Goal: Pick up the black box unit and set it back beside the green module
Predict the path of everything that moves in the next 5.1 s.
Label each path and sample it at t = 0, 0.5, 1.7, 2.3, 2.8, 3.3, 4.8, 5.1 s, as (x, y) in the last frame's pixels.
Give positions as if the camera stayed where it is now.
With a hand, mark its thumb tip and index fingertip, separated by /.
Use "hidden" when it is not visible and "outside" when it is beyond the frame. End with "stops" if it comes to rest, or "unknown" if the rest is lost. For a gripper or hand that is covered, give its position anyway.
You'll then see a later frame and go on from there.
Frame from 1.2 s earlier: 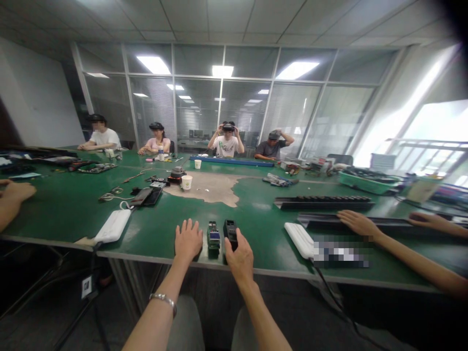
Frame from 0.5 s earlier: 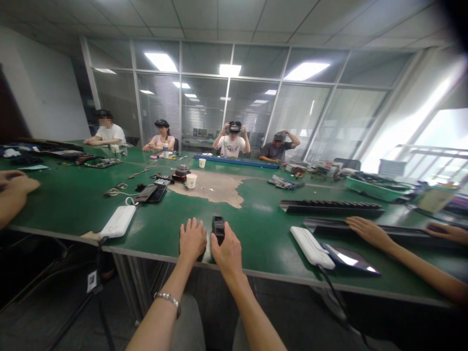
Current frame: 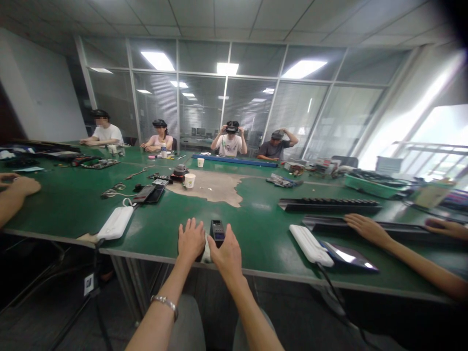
black box unit: (217, 233) (218, 233) (233, 236) (234, 228) (219, 229) (218, 234) (232, 233) (233, 233)
right hand: (213, 238)/(229, 226) (215, 236)/(221, 233) (230, 241)/(242, 228) (232, 230)/(242, 223) (216, 231)/(226, 224) (214, 241)/(227, 230) (230, 235)/(241, 228) (230, 237)/(247, 228)

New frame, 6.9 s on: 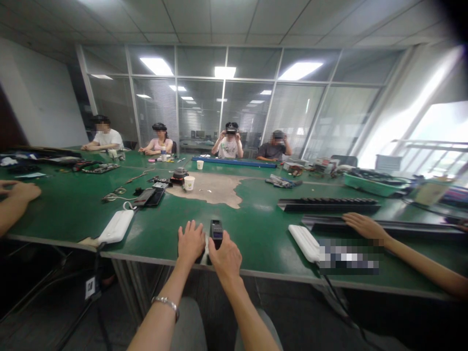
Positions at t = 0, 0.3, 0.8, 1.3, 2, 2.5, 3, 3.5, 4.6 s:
black box unit: (216, 233) (217, 233) (218, 228) (235, 223) (236, 234) (236, 234) (222, 227) (219, 226) (218, 233)
right hand: (214, 239)/(222, 235) (212, 238)/(223, 233) (215, 232)/(222, 225) (232, 226)/(239, 221) (233, 240)/(247, 231) (234, 237)/(240, 234) (219, 229)/(226, 226) (216, 229)/(224, 229) (213, 238)/(227, 229)

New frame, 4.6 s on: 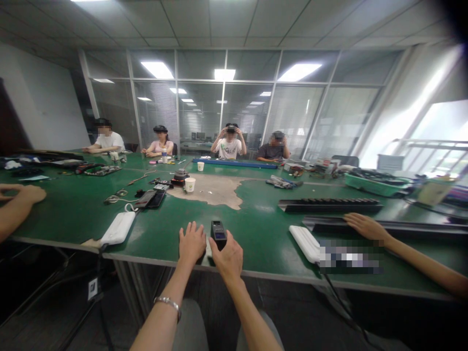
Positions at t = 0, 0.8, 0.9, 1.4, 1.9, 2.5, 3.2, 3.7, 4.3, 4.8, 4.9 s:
black box unit: (219, 234) (219, 229) (221, 225) (238, 223) (238, 233) (238, 235) (232, 227) (219, 229) (219, 234) stops
right hand: (213, 239)/(228, 231) (215, 233)/(223, 226) (217, 229)/(224, 223) (235, 227)/(244, 221) (235, 237)/(242, 232) (234, 240)/(247, 232) (231, 229)/(235, 226) (217, 231)/(223, 231) (214, 239)/(228, 229) (216, 241)/(223, 235) (216, 241)/(223, 235)

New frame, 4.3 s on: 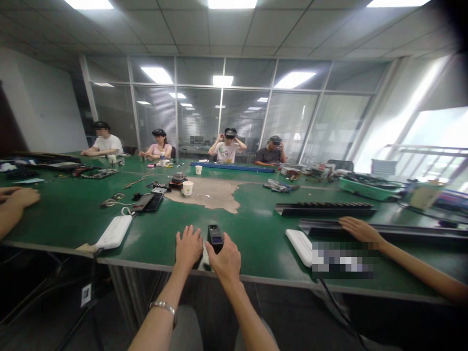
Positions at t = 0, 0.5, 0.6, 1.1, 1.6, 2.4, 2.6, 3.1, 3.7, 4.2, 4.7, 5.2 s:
black box unit: (216, 238) (216, 239) (215, 239) (216, 233) (229, 226) (232, 239) (232, 239) (234, 239) (223, 230) (216, 235) (216, 239) (216, 239)
right hand: (210, 243)/(225, 233) (212, 245)/(220, 239) (212, 245)/(220, 239) (212, 237)/(219, 231) (224, 229)/(231, 223) (230, 244)/(239, 239) (229, 242)/(247, 231) (232, 243)/(239, 238) (220, 233)/(226, 227) (213, 237)/(220, 233) (211, 244)/(226, 235) (214, 244)/(223, 239)

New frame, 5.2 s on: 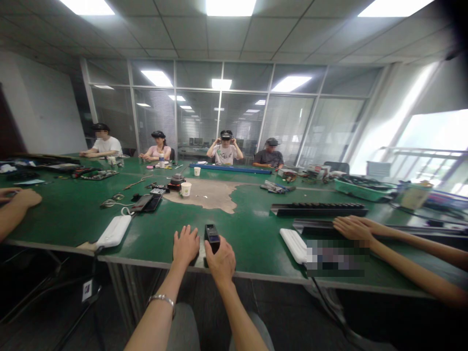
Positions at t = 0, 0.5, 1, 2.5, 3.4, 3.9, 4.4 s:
black box unit: (212, 237) (212, 237) (216, 226) (229, 236) (223, 226) (214, 232) (213, 237)
right hand: (210, 242)/(218, 237) (209, 242)/(218, 237) (213, 229)/(221, 224) (226, 239)/(241, 231) (223, 229)/(229, 226) (211, 234)/(218, 232) (209, 242)/(221, 233)

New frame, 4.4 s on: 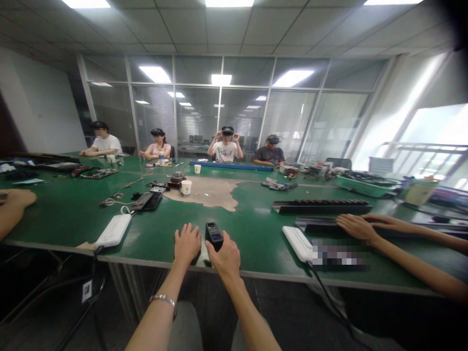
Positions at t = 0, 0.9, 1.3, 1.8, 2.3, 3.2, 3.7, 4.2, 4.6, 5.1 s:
black box unit: (214, 236) (214, 236) (218, 225) (230, 231) (229, 234) (228, 234) (228, 233) (216, 229) (214, 234) (213, 236)
right hand: (210, 241)/(223, 232) (213, 241)/(219, 237) (216, 228)/(223, 222) (228, 234)/(236, 229) (228, 237)/(235, 232) (227, 239)/(239, 229) (228, 234)/(234, 230) (215, 231)/(221, 227) (212, 240)/(220, 234) (212, 243)/(220, 235)

